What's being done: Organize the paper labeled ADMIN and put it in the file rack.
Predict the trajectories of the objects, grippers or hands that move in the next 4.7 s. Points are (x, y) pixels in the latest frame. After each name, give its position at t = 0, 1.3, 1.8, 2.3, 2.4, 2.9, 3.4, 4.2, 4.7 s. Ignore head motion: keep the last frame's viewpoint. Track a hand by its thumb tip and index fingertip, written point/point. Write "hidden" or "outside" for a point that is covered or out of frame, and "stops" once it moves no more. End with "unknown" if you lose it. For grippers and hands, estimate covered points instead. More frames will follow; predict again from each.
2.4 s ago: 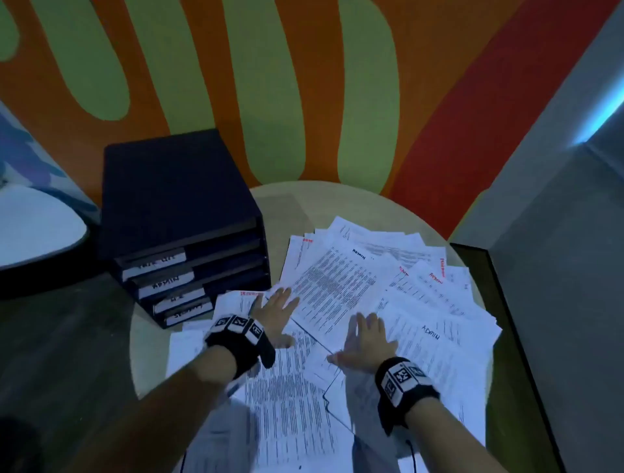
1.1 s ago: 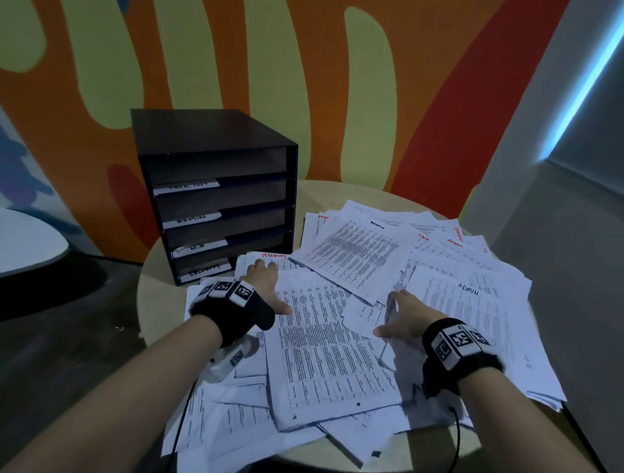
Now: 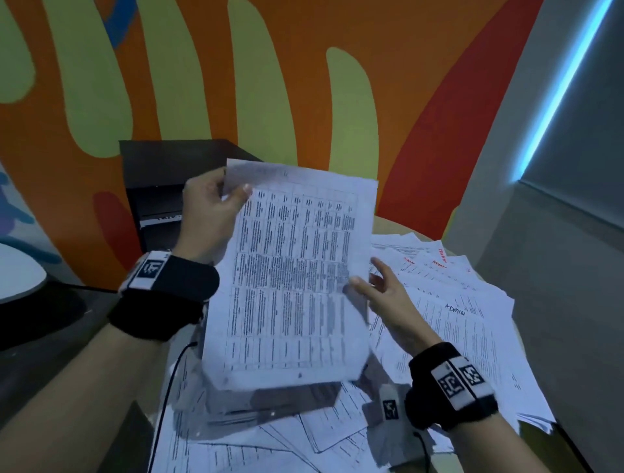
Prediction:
first stack of printed ADMIN papers: (293, 278) (502, 390) (477, 356) (486, 300) (503, 266) (489, 293) (495, 325) (510, 330) (472, 345)
papers with black ADMIN heading: (458, 336) (413, 348) (391, 310) hidden hidden hidden hidden hidden hidden
papers with black ADMIN heading: (338, 266) (338, 266) (338, 266) (338, 266) (338, 266) (338, 266) (348, 267) (352, 320) (354, 275)
left hand: (250, 185)/(254, 172) (406, 325)/(413, 316) (387, 283)/(395, 280) (425, 258)/(433, 246) (429, 231)/(434, 218) (371, 317)/(364, 274) (349, 300)/(348, 302) (336, 313)/(305, 279) (324, 247)/(320, 253)
right hand: (351, 278)/(370, 257) (565, 404)/(558, 394) (528, 351)/(523, 344) (542, 295)/(547, 276) (561, 279)/(567, 282) (532, 316)/(529, 316) (540, 344)/(540, 343) (562, 346)/(564, 332) (527, 359)/(518, 349)

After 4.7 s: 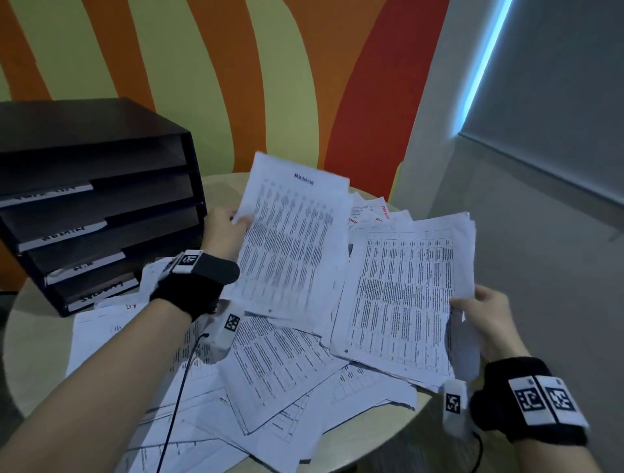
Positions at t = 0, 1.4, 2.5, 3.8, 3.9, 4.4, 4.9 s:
first stack of printed ADMIN papers: (405, 297) (420, 173) (449, 277) (421, 286) (434, 286) (396, 261) (407, 247)
papers with black ADMIN heading: (290, 242) (395, 197) hidden hidden hidden hidden hidden
papers with black ADMIN heading: hidden hidden (300, 251) (295, 201) (321, 226) (391, 262) hidden
left hand: (251, 215)/(246, 222) (321, 176)/(321, 163) (288, 288)/(281, 293) (248, 182)/(249, 177) (277, 198)/(281, 193) (337, 226)/(344, 215) (348, 253)/(337, 240)
right hand: (457, 303)/(449, 294) (453, 225)/(461, 210) (496, 285)/(496, 274) (469, 292)/(465, 281) (463, 285)/(460, 276) (439, 255)/(440, 235) (440, 271)/(442, 268)

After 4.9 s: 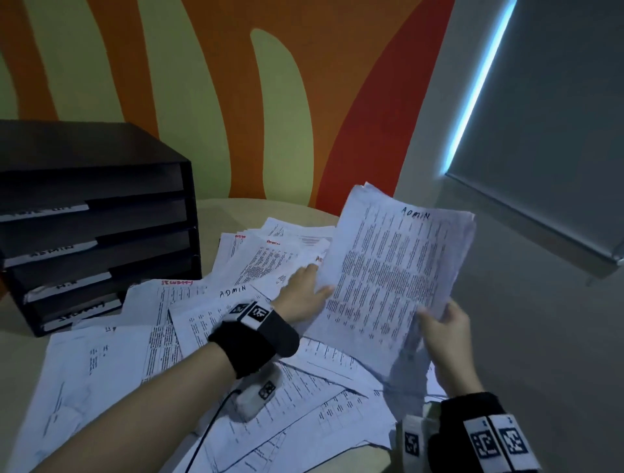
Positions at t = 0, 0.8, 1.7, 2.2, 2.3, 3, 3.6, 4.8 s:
first stack of printed ADMIN papers: (390, 283) (436, 315) (381, 259) (423, 298) (460, 304) (470, 332) (425, 336) (423, 333)
papers with red ADMIN heading: (297, 265) (310, 247) (372, 257) hidden hidden hidden hidden hidden
papers with red ADMIN heading: hidden (352, 362) (352, 362) (352, 362) (352, 362) (342, 343) (306, 348) (323, 285)
left hand: (333, 285)/(324, 272) (267, 249)/(274, 242) (315, 255)/(318, 240) (324, 311)/(314, 284) (333, 309)/(308, 280) (297, 310)/(285, 314) (300, 320)/(290, 266) (270, 217)/(269, 224)
right hand: (421, 308)/(422, 306) (475, 342)/(472, 331) (421, 292)/(422, 270) (463, 315)/(461, 306) (497, 323)/(497, 313) (518, 345)/(517, 333) (473, 342)/(472, 328) (451, 335)/(444, 320)

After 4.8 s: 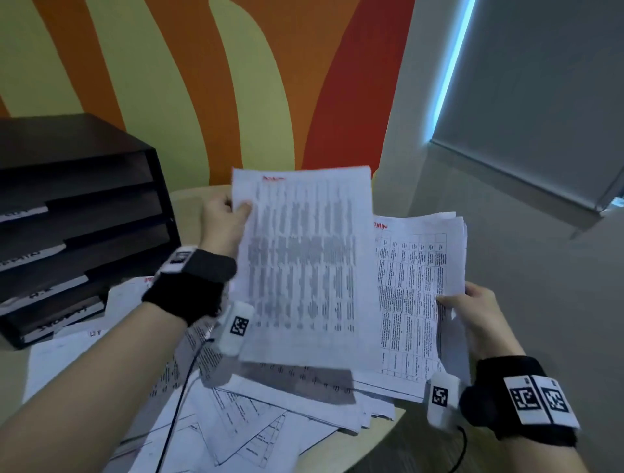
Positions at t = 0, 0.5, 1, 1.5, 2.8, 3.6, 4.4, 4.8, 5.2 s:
first stack of printed ADMIN papers: (414, 302) (362, 295) (372, 239) (351, 244) (251, 236) (221, 254) (153, 279) (136, 264) (50, 244)
papers with red ADMIN heading: (304, 265) (354, 301) hidden hidden hidden hidden hidden hidden hidden
left hand: (248, 200)/(248, 208) (311, 231)/(299, 223) (324, 194)/(317, 164) (289, 225)/(315, 221) (177, 212)/(177, 191) outside outside stops
right hand: (442, 301)/(434, 287) (408, 256)/(401, 248) (411, 235)/(429, 207) (408, 246)/(490, 199) (319, 236)/(317, 217) (271, 261)/(276, 252) (226, 283)/(218, 276) (192, 275)/(196, 267) (83, 255)/(77, 244)

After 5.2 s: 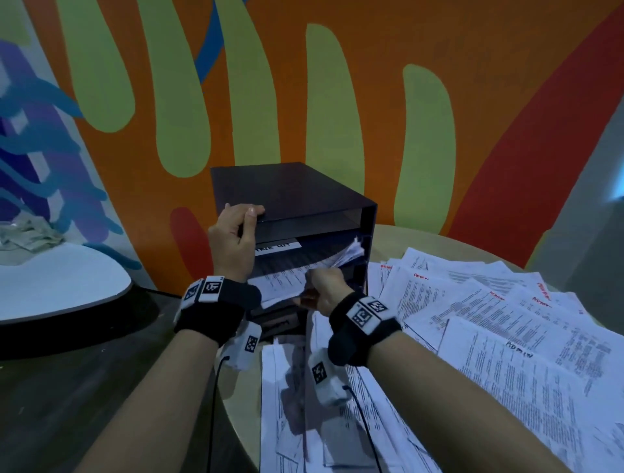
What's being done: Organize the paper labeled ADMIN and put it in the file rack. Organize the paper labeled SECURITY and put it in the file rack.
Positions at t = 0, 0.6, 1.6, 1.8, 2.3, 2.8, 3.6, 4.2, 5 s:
first stack of printed ADMIN papers: (302, 273) (325, 255) (300, 250) stops
second stack of printed ADMIN papers: (512, 395) (512, 395) (513, 426) (514, 427) (561, 416) (563, 412) (578, 414) (574, 419) (605, 430)
papers with black ADMIN heading: hidden hidden (483, 472) (483, 472) (483, 472) (467, 397) (533, 346) (594, 423) hidden
papers with red ADMIN heading: (468, 312) (468, 312) (468, 312) (468, 312) (468, 312) (468, 312) hidden hidden (488, 321)
left hand: (248, 207)/(261, 209) (247, 208)/(261, 209) (440, 356)/(424, 334) (448, 368)/(447, 353) (443, 354)/(422, 334) (377, 303)/(375, 298) (385, 242)/(390, 244) (467, 302)/(443, 292) (462, 345)/(438, 335)
right hand: (313, 284)/(311, 274) (303, 260)/(300, 262) (539, 435)/(553, 404) (541, 433)/(558, 393) (612, 424)/(606, 415) (618, 409)/(607, 390) (603, 396)/(585, 381) outside/(617, 404) outside

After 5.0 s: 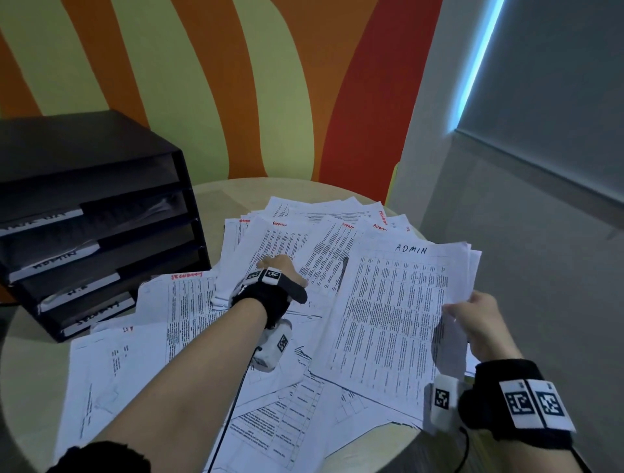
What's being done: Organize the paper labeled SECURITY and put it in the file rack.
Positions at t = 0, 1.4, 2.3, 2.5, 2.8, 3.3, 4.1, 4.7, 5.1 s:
second stack of printed ADMIN papers: (390, 322) (393, 331) (383, 234) (383, 239) (415, 253) (441, 305) (439, 301) (429, 298) (413, 276)
papers with red ADMIN heading: (327, 254) (300, 260) (376, 234) hidden hidden hidden hidden hidden hidden
papers with red ADMIN heading: hidden hidden hidden hidden hidden (368, 260) (334, 278) (312, 187) (386, 261)
left hand: (305, 281)/(285, 277) (273, 233)/(268, 241) (318, 211)/(321, 198) (329, 220)/(330, 206) (335, 252)/(322, 242) (340, 277)/(315, 258) (311, 266)/(279, 259) (263, 206)/(265, 200) (334, 258)/(328, 248)
right hand: (449, 313)/(441, 300) (453, 321)/(445, 306) (421, 238)/(434, 219) (412, 256)/(427, 226) (456, 282)/(451, 272) (486, 325)/(483, 319) (493, 325)/(488, 314) (477, 319)/(469, 306) (443, 282)/(436, 278)

